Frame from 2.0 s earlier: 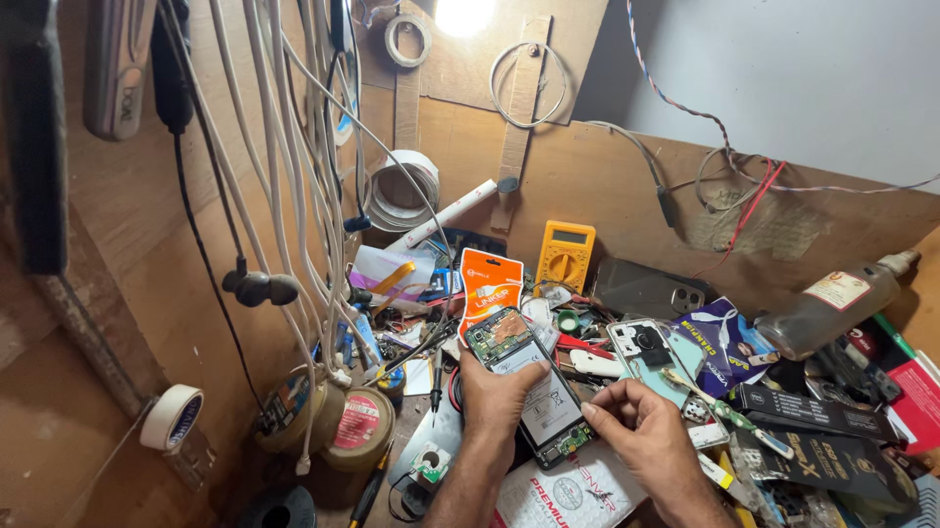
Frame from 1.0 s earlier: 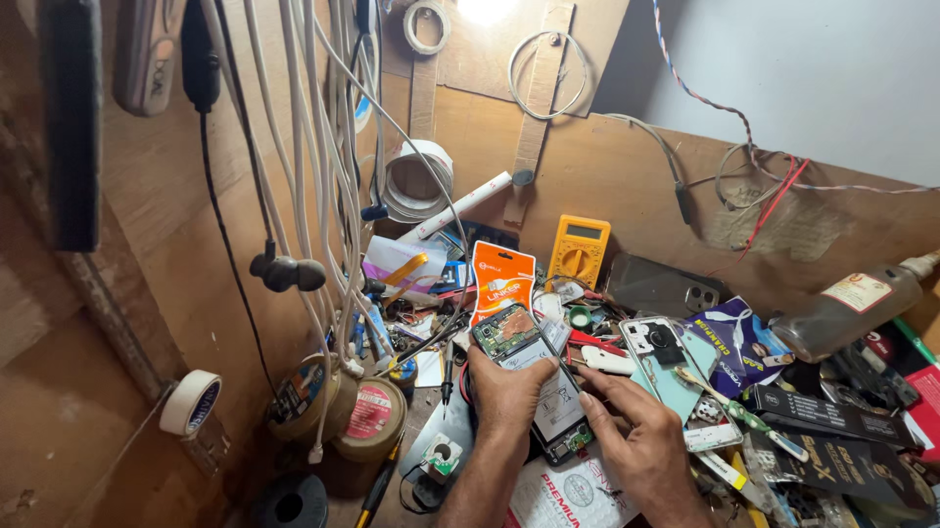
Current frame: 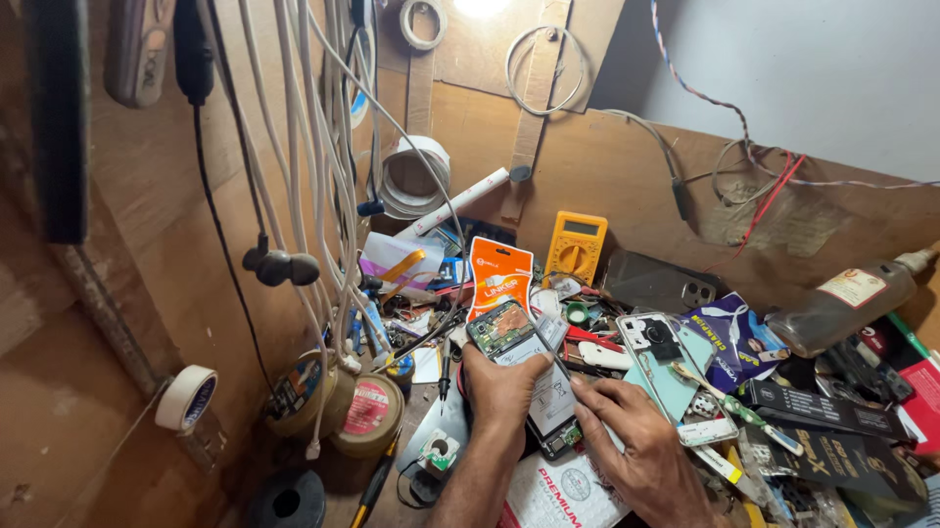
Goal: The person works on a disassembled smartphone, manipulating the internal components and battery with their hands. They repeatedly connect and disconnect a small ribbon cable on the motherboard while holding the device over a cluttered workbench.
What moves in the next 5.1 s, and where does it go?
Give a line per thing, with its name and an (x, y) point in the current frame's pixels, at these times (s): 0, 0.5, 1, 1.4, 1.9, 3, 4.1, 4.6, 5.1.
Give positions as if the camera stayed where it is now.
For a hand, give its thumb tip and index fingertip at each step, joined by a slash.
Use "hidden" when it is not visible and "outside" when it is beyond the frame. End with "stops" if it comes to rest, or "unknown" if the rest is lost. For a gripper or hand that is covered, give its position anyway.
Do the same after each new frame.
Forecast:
right hand: (584, 419)/(578, 382) (595, 426)/(589, 395) (600, 393)/(594, 389) (591, 390)/(583, 391) (607, 387)/(598, 396) (588, 397)/(589, 407) (588, 394)/(586, 404) (577, 373)/(579, 366) (572, 374)/(570, 371)

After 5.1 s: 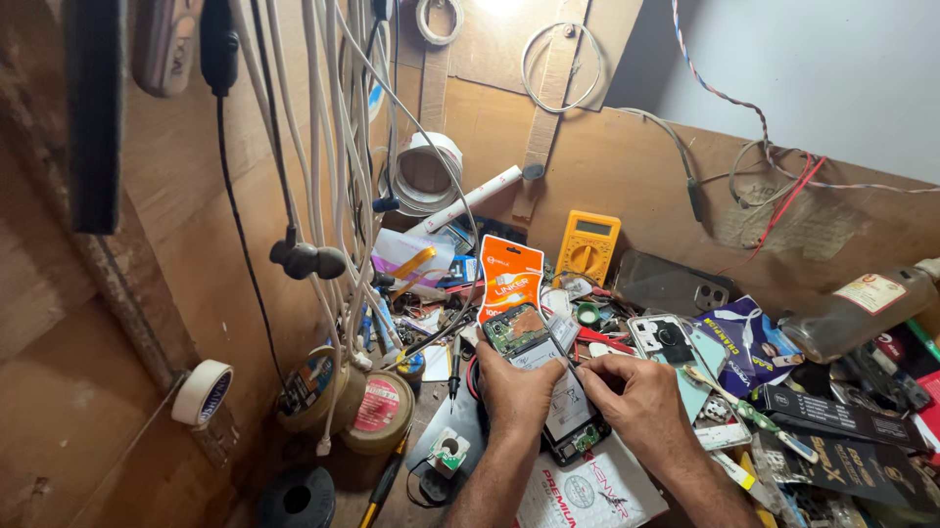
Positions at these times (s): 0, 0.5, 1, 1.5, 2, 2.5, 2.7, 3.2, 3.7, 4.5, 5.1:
left hand: (562, 361)/(500, 328) (564, 362)/(500, 330) (563, 364)/(496, 324) (564, 364)/(496, 323) (563, 363)/(498, 321) (563, 364)/(499, 321) (563, 364)/(499, 322) (563, 365)/(499, 324) (560, 365)/(500, 326) (567, 362)/(521, 323) (561, 360)/(513, 330)
right hand: (582, 376)/(581, 373) (584, 375)/(583, 368) (591, 388)/(587, 382) (597, 394)/(591, 384) (607, 394)/(605, 389) (603, 405)/(601, 393) (601, 405)/(601, 395) (602, 409)/(601, 396) (606, 414)/(604, 406) stops

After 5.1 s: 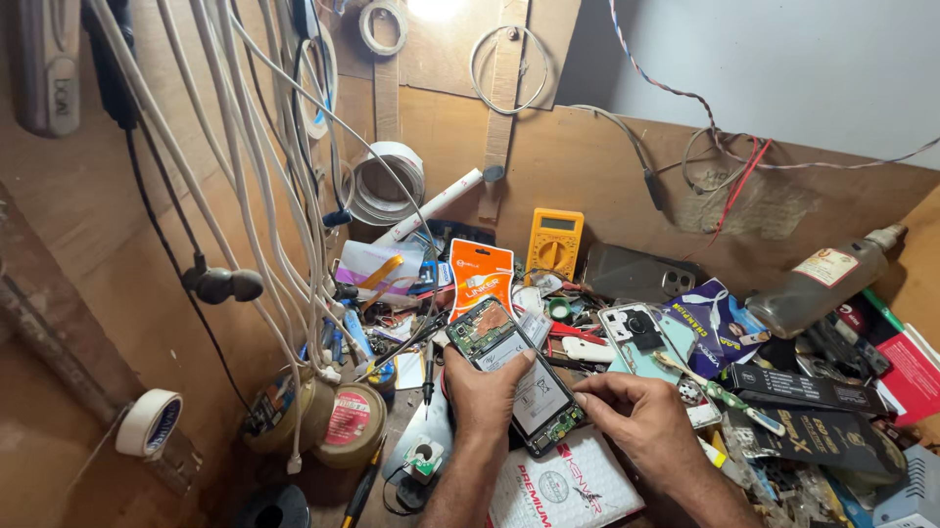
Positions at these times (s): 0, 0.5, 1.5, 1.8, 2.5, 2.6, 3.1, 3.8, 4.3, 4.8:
opened smartphone with exposed battery: (515, 375) (515, 375) (542, 356) (553, 354) (587, 404) (583, 416) (552, 435) (539, 425) stops
flat white box with red print: (561, 481) (561, 481) (561, 481) (561, 481) (537, 450) (527, 453) (542, 452) (546, 438) stops
left hand: (530, 355)/(484, 329) (528, 354)/(480, 331) (541, 330)/(496, 309) (540, 354)/(506, 337) (532, 502)/(522, 420) (550, 484)/(529, 425) (559, 477)/(546, 375) (549, 472)/(518, 366) (555, 469)/(522, 368) (569, 457)/(553, 353)
right hand: (584, 404)/(576, 392) (595, 395)/(587, 384) (560, 424)/(582, 329) (568, 417)/(607, 317) (616, 467)/(628, 352) (620, 479)/(617, 357) (595, 486)/(559, 363) (621, 388)/(614, 368) (590, 398)/(594, 388) (583, 398)/(588, 391)

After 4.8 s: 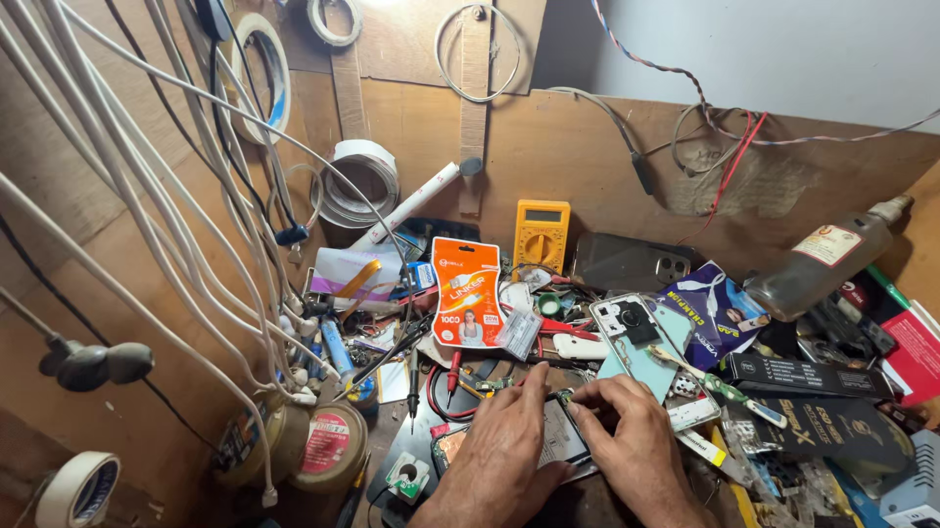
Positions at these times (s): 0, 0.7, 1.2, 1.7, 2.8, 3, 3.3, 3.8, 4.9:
right hand: (575, 409)/(580, 400) (574, 410)/(581, 401) (572, 409)/(577, 400) (573, 407)/(577, 401) (565, 391)/(577, 389) stops

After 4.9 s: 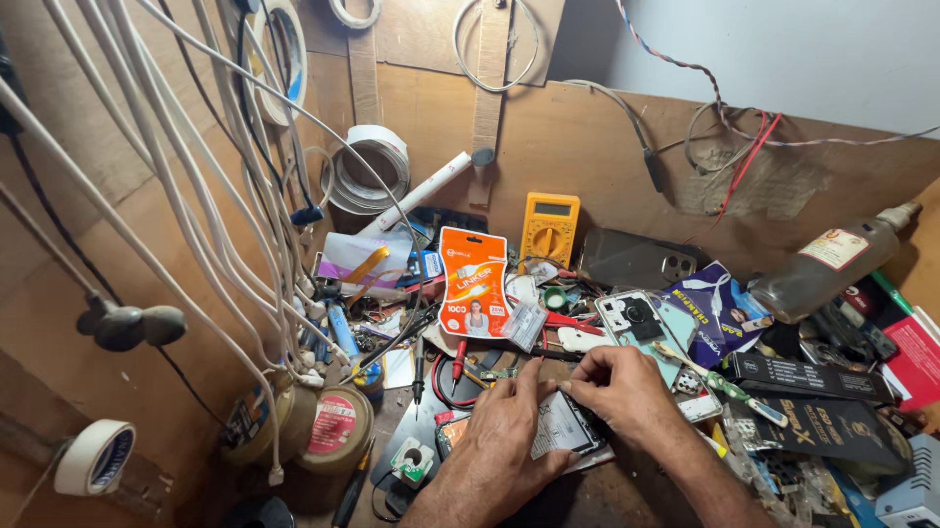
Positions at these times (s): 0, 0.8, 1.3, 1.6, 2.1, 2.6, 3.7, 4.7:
opened smartphone with exposed battery: (535, 430) (534, 431) (533, 430) (534, 435) (532, 433) (533, 434) (533, 433) (529, 454)
left hand: (568, 462)/(538, 365) (569, 465)/(539, 369) (569, 465)/(537, 362) (568, 468)/(540, 365) (564, 467)/(519, 348) (564, 468)/(522, 350) (570, 475)/(531, 364) (550, 397)/(560, 397)
right hand: (566, 389)/(581, 385) (567, 385)/(579, 385) (564, 387)/(580, 387) (565, 389)/(581, 387) (565, 388)/(579, 386) (567, 388)/(582, 386) (633, 395)/(638, 392) (665, 401)/(672, 392)

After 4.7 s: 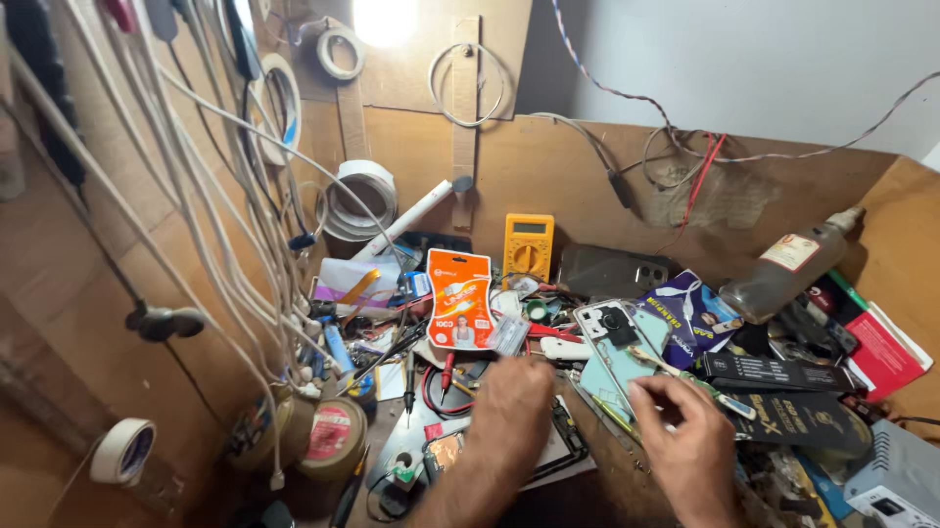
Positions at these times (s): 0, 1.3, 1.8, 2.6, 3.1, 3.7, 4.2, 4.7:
opened smartphone with exposed battery: (508, 446) (508, 446) (508, 446) (503, 451) (535, 438) (509, 437) (521, 428) (526, 450)
left hand: (534, 393)/(543, 393) (441, 371)/(445, 377) (496, 391)/(507, 386) (569, 447)/(581, 417) (546, 403)/(540, 344) (571, 454)/(551, 375) (585, 449)/(543, 388) (564, 435)/(538, 386)
right hand: (636, 391)/(644, 383) (635, 362)/(639, 349) (704, 358)/(711, 343) (675, 367)/(673, 358) (807, 342)/(798, 336) (823, 362)/(816, 361) (624, 355)/(628, 347) (572, 381)/(576, 367)

